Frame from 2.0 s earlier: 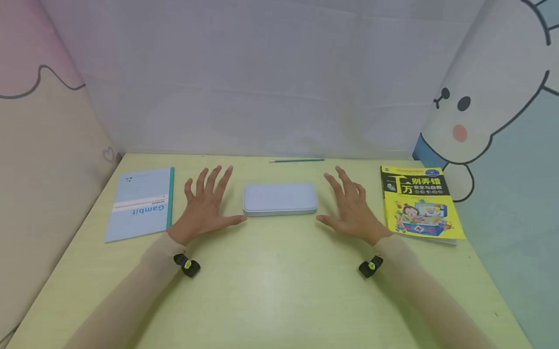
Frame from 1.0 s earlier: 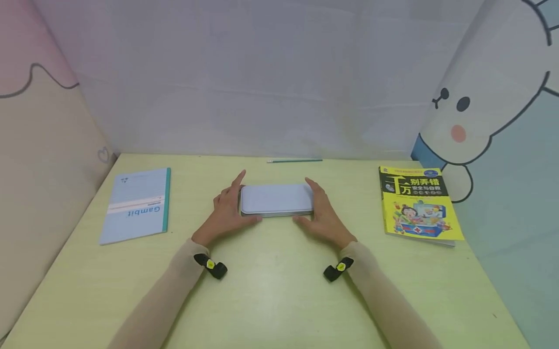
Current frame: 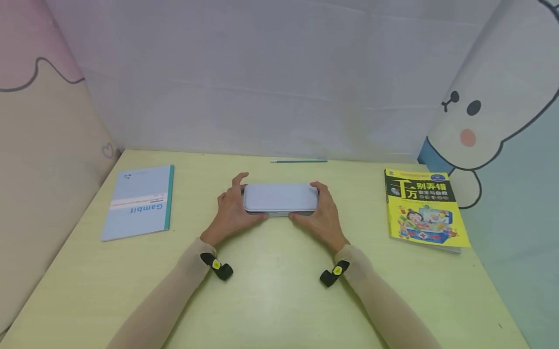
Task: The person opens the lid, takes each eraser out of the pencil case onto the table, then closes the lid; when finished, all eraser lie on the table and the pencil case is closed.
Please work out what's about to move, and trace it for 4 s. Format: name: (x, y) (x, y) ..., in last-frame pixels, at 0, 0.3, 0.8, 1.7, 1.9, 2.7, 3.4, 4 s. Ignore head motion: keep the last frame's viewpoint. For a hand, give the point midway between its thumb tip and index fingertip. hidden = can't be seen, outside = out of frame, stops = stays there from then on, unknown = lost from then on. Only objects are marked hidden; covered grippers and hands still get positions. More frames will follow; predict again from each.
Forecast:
right hand: (299, 199) (300, 195) (304, 188) (307, 165) (309, 160) (311, 155) (311, 163) (309, 168)

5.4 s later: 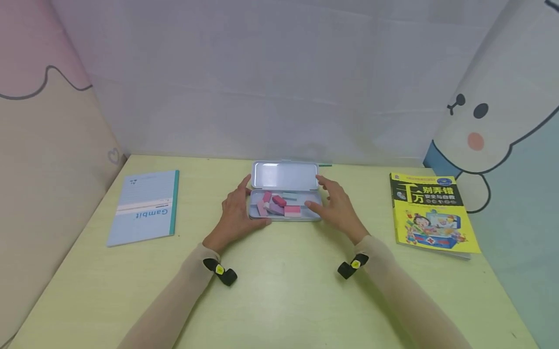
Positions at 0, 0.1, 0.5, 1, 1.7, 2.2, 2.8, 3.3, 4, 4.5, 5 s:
pale pink eraser: (293, 208) (293, 208) (293, 208) (293, 208) (301, 203) (314, 195) (328, 190) stops
right hand: (310, 189) (307, 194) (297, 214) (295, 215) (303, 203) (320, 195) (334, 187) (335, 187) (333, 187) (329, 182) (309, 184)

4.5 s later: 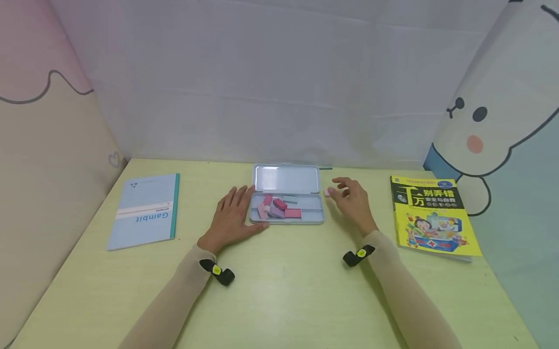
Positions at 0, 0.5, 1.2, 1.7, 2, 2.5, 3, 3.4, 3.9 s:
dark pink eraser: (280, 204) (280, 204) (280, 204) (281, 204) (281, 203) (298, 197) (326, 193) (344, 190) (350, 193)
right hand: (329, 185) (310, 187) (281, 203) (277, 206) (281, 203) (301, 194) (329, 188) (348, 186) (352, 189)

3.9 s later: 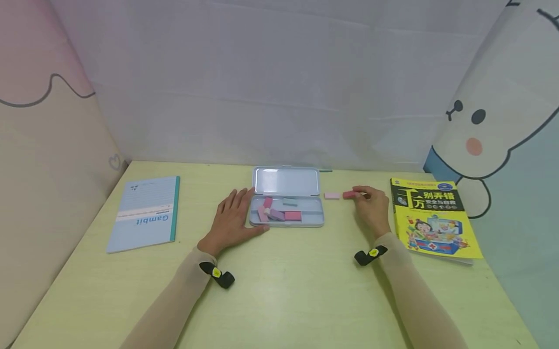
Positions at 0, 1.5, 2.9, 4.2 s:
purple eraser: (277, 214) (277, 214) (276, 213) (295, 202)
right hand: (352, 191) (332, 193) (277, 214) (294, 203)

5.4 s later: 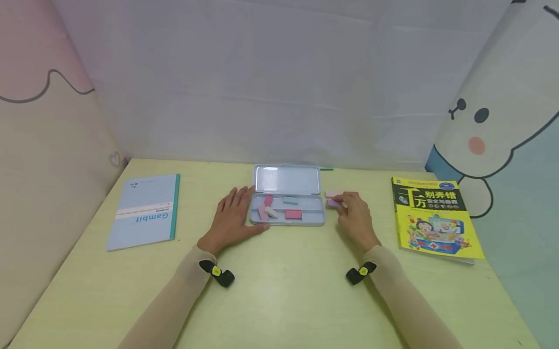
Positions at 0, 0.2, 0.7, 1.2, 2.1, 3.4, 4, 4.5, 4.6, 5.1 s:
white eraser: (272, 212) (272, 212) (272, 212) (272, 212) (272, 212) (271, 211) (271, 210) (278, 205) (284, 205) (302, 202)
right hand: (336, 203) (335, 204) (336, 203) (332, 198) (296, 205) (270, 211) (269, 210) (276, 206) (280, 206) (298, 202)

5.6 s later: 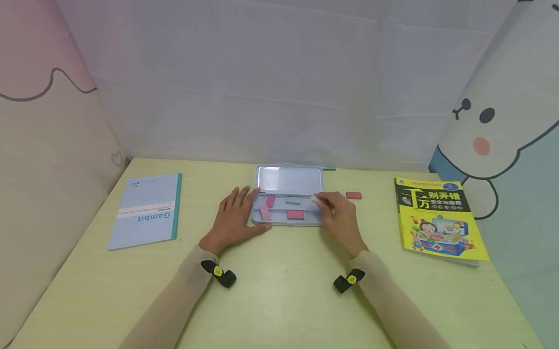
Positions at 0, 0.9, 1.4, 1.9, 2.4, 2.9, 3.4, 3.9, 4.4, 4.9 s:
white eraser: (316, 200) (346, 199) (354, 203) stops
right hand: (316, 200) (347, 198) (357, 202) (355, 206) (356, 204) (352, 195) (327, 191) (300, 198) (285, 204) (273, 208)

